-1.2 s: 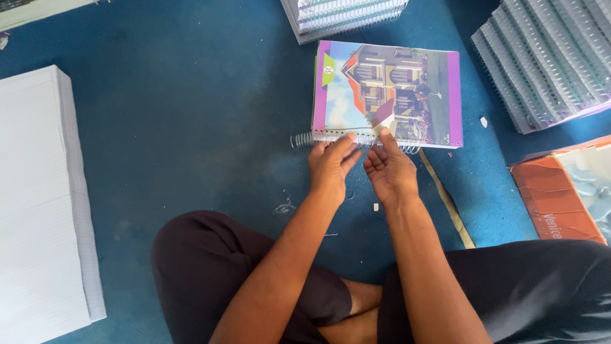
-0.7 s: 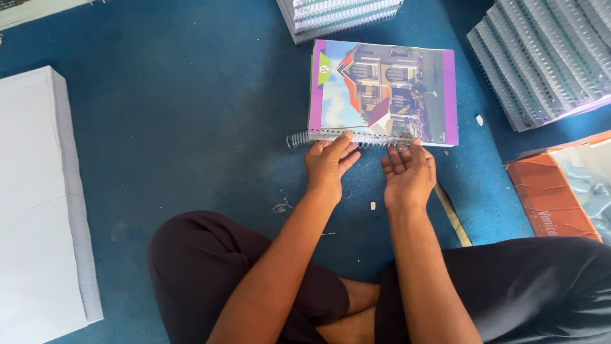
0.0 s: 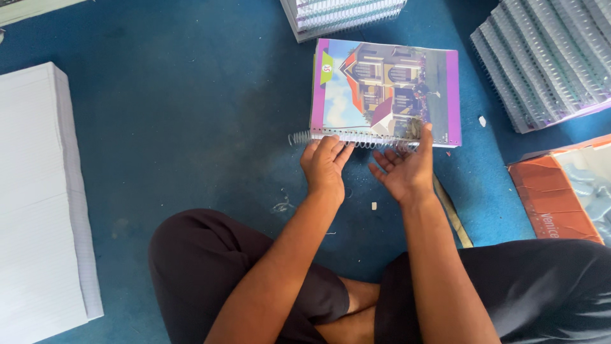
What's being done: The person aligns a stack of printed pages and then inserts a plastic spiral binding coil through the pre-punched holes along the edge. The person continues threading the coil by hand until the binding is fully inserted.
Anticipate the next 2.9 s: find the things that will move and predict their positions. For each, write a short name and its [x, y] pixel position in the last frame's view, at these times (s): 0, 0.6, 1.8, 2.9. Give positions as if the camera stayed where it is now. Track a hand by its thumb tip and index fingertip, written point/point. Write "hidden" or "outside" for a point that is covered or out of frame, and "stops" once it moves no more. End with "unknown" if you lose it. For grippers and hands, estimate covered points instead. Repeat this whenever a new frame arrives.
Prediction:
left hand: [334, 134]/[334, 130] [330, 131]/[332, 131] [329, 126]/[331, 138] [330, 132]/[330, 143]
right hand: [429, 127]/[391, 142] [402, 134]/[393, 139] [388, 141]/[387, 141] [398, 139]/[391, 143]

